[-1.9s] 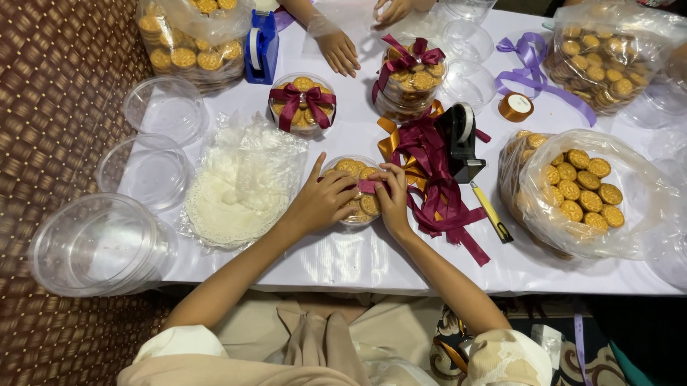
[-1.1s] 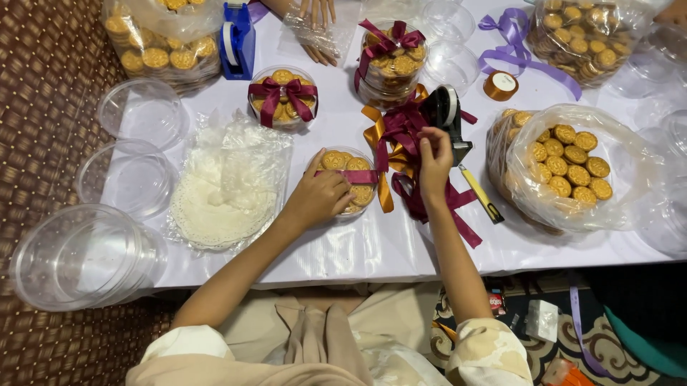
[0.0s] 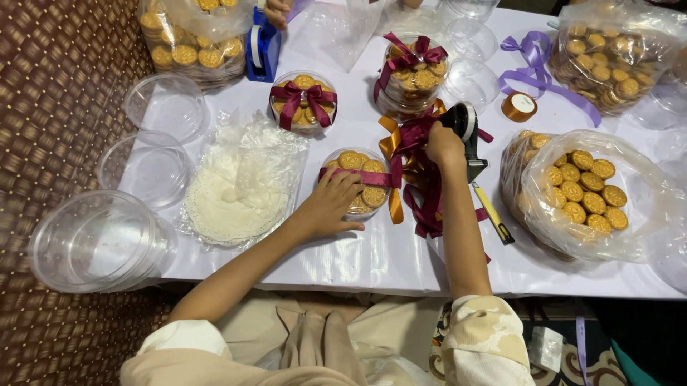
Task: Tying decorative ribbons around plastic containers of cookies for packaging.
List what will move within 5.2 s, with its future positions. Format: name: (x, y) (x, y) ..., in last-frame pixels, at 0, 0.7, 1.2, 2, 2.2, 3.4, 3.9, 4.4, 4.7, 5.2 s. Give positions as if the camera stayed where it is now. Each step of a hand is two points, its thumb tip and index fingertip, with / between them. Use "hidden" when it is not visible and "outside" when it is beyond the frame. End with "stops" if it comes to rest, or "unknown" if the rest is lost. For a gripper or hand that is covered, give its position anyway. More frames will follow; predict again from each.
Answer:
maroon satin ribbon piece: (423, 133) (436, 111) (389, 138) (401, 112) (411, 112) (393, 130) (381, 110) (362, 118) (340, 110) (367, 119)
left hand: (364, 230)/(360, 188) (381, 144)/(378, 133) (384, 129)/(377, 145) (358, 129)/(357, 133) (352, 136)/(353, 135) (387, 132)/(386, 110) (337, 90)/(334, 75) (285, 67)/(283, 59) (229, 62)/(226, 50) (331, 97)/(325, 72)
right hand: (435, 146)/(436, 139) (454, 95)/(433, 79) (394, 134)/(401, 124) (474, 92)/(461, 92) (505, 82)/(489, 88) (406, 122)/(392, 115) (411, 132)/(409, 122) (406, 161)/(405, 154) (413, 163)/(417, 159) (444, 149)/(443, 127)

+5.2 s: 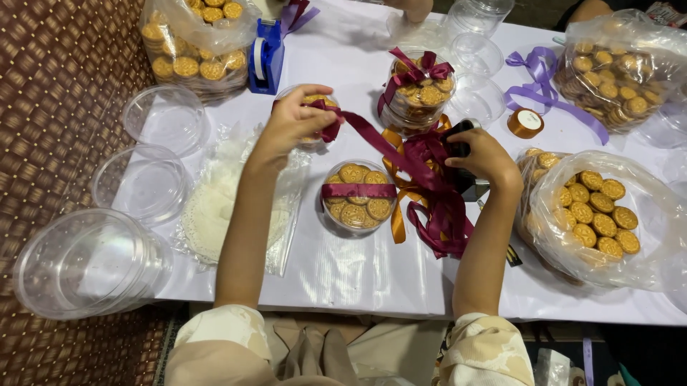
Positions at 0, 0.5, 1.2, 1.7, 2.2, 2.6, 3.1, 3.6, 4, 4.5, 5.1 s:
maroon satin ribbon piece: (370, 136) (386, 154) (388, 138) (396, 137) (391, 141) (389, 147) (394, 146) (394, 142) (389, 148) (392, 141) (396, 141)
left hand: (334, 114)/(329, 88) (388, 155)/(388, 125) (385, 147)/(383, 114) (381, 136)/(377, 100) (379, 133)/(380, 96) (383, 152)/(382, 102) (387, 152)/(384, 102) (383, 140)/(391, 107) (383, 146)/(386, 106) stops
right hand: (448, 165)/(447, 142) (393, 153)/(376, 138) (396, 139)/(383, 110) (403, 134)/(391, 123) (391, 136)/(383, 123) (388, 141)/(379, 128) (387, 137)/(383, 129) (388, 134)/(387, 125) (380, 141)/(378, 130) (395, 128)/(390, 122) (411, 118)/(400, 112)

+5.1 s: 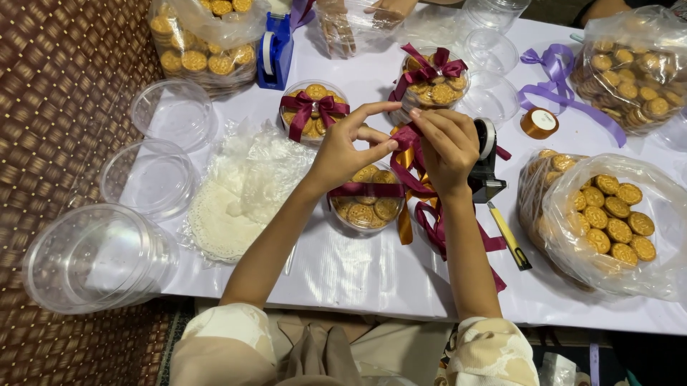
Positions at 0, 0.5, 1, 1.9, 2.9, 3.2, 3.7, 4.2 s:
maroon satin ribbon piece: (405, 142) (405, 142) (387, 143) (417, 152) (435, 135) (412, 142) (405, 147) (383, 147)
left hand: (395, 147)/(397, 106) (407, 152)/(411, 118) (386, 132)/(391, 100) (392, 142)/(404, 108) (382, 161)/(393, 97) (378, 145)/(377, 79) (396, 155)/(395, 92) (377, 128)/(357, 71)
right hand: (420, 118)/(409, 111) (399, 132)/(392, 125) (378, 152)/(383, 165) (425, 122)/(403, 136) (484, 106)/(468, 132) (438, 130)/(440, 139) (410, 143)/(387, 127) (377, 158)/(367, 158)

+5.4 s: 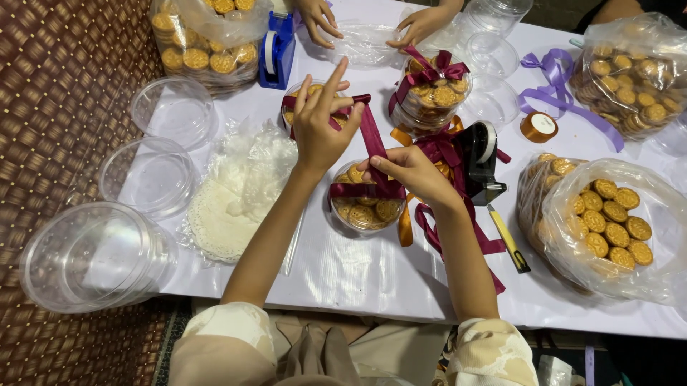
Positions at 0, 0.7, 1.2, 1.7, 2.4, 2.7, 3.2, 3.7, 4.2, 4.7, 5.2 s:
maroon satin ribbon piece: (372, 137) (376, 126) (381, 133) (389, 144) (407, 157) (415, 148) (418, 145) (419, 145) (414, 162) (406, 166) (394, 133)
left hand: (359, 103)/(341, 63) (386, 131)/(368, 74) (393, 144)/(376, 78) (387, 154)/(389, 86) (382, 168)/(401, 107) (381, 168)/(403, 109) (402, 180)/(416, 118) (402, 197)/(419, 136) (403, 200)/(426, 151) (402, 192)/(419, 142) (404, 159)/(396, 94)
right hand: (373, 161)/(361, 169) (374, 158)/(362, 165) (390, 159)/(385, 174) (426, 149)/(411, 152) (444, 128)/(413, 145) (470, 114)/(422, 118) (464, 124)/(441, 98) (423, 141)/(428, 113) (428, 132)/(433, 117) (419, 140)/(418, 128) (401, 142)/(400, 135)

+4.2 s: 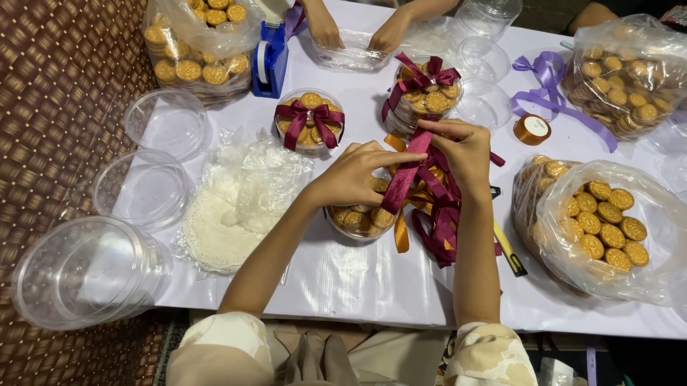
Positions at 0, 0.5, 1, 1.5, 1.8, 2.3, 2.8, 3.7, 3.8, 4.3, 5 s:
maroon satin ribbon piece: (407, 169) (398, 173) (385, 141) (378, 128) (375, 131) (379, 146) (382, 154) (386, 155) (385, 157) (371, 142) (381, 140)
left hand: (397, 207)/(418, 158) (395, 199)/(410, 150) (396, 167)/(387, 103) (386, 155)/(373, 98) (364, 151)/(374, 101) (378, 154)/(387, 113) (382, 145)/(393, 112) (390, 173)/(403, 123) (392, 173)/(402, 121) (381, 154)/(380, 104) (389, 165)/(382, 111)
right hand: (420, 139)/(424, 124) (411, 147)/(410, 135) (394, 149)/(393, 143) (404, 136)/(405, 128) (398, 142)/(406, 133) (377, 155)/(371, 150) (372, 152)/(378, 151) (385, 168)/(381, 155) (383, 158)/(380, 153) (382, 157)/(373, 169) (419, 136)/(419, 142)

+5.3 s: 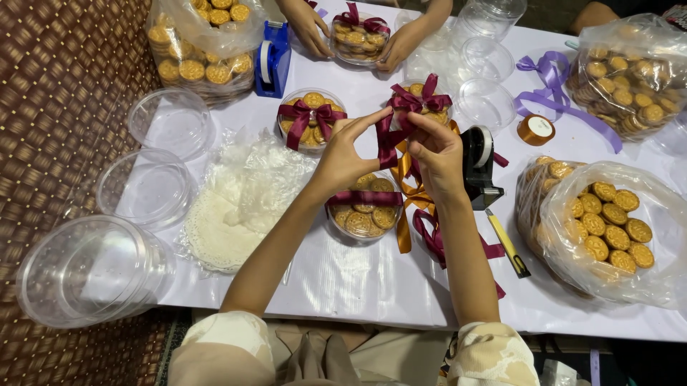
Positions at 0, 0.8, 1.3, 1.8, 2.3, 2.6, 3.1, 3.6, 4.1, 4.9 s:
maroon satin ribbon piece: (388, 140) (384, 142) (382, 145) (385, 150) (390, 161) (393, 161) (387, 150) (387, 154) (380, 139) (380, 134)
left hand: (396, 162)/(387, 111) (380, 166)/(382, 115) (376, 169)/(383, 116) (376, 166)/(383, 124) (381, 175)/(398, 129) (382, 170)/(399, 125) (387, 158)/(394, 112) (383, 163)/(394, 119) (379, 152)/(387, 108) (387, 153)/(379, 101)
right hand: (403, 145)/(408, 116) (382, 145)/(389, 119) (387, 135)/(388, 114) (394, 139)/(389, 130) (396, 153)/(395, 161) (391, 155)/(404, 159) (388, 139)/(391, 152) (387, 146)/(396, 159) (385, 143)/(382, 140) (399, 150)/(383, 133)

